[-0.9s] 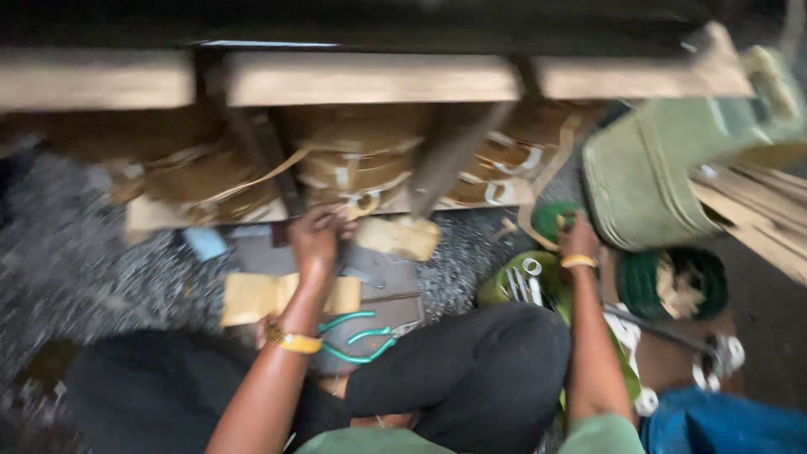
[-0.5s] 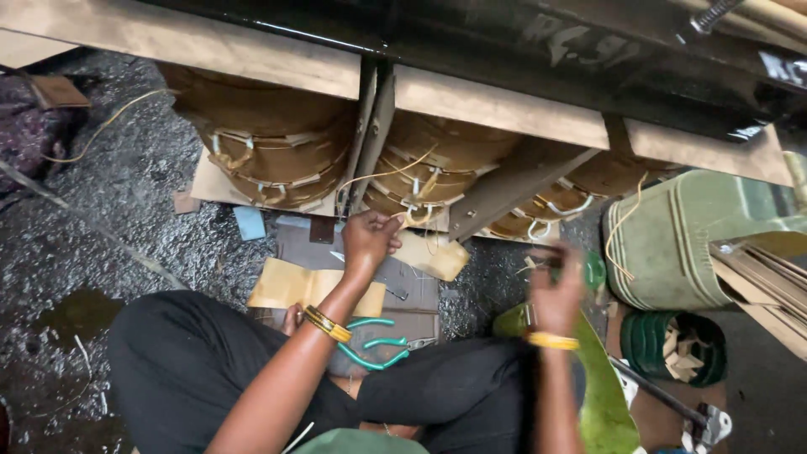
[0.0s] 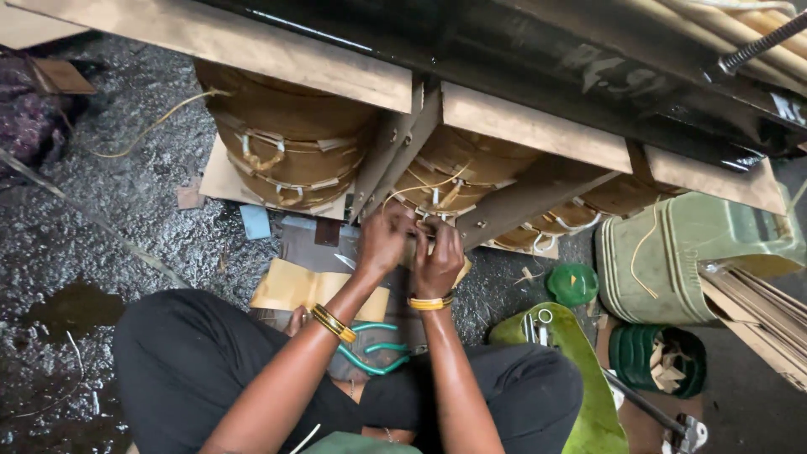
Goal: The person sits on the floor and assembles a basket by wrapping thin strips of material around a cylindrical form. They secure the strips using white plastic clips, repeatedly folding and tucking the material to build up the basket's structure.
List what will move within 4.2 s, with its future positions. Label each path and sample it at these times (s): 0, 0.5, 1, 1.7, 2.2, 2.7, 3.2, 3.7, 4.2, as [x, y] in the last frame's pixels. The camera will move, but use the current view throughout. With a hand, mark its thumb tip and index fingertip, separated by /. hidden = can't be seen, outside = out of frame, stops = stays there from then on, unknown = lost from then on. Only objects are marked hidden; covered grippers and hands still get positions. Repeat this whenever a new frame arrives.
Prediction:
tan paper strip: [430, 263] [430, 263] [430, 263] [430, 263] [430, 263] [421, 262] [436, 334] [442, 344] [474, 363]
left hand: [409, 212]/[409, 216] [433, 223]/[439, 211] [425, 223]/[423, 214] [420, 227]/[420, 218] [422, 225]/[426, 223] [378, 235]/[389, 256] [415, 329]/[421, 311] [442, 343]/[444, 321] [468, 346]/[465, 344]
right hand: [421, 228]/[431, 222] [440, 223]/[439, 214] [442, 253]/[446, 233] [432, 235]/[436, 226] [442, 258]/[448, 249] [444, 282]/[453, 256] [445, 338]/[453, 326] [466, 367]/[469, 356] [504, 372]/[516, 367]

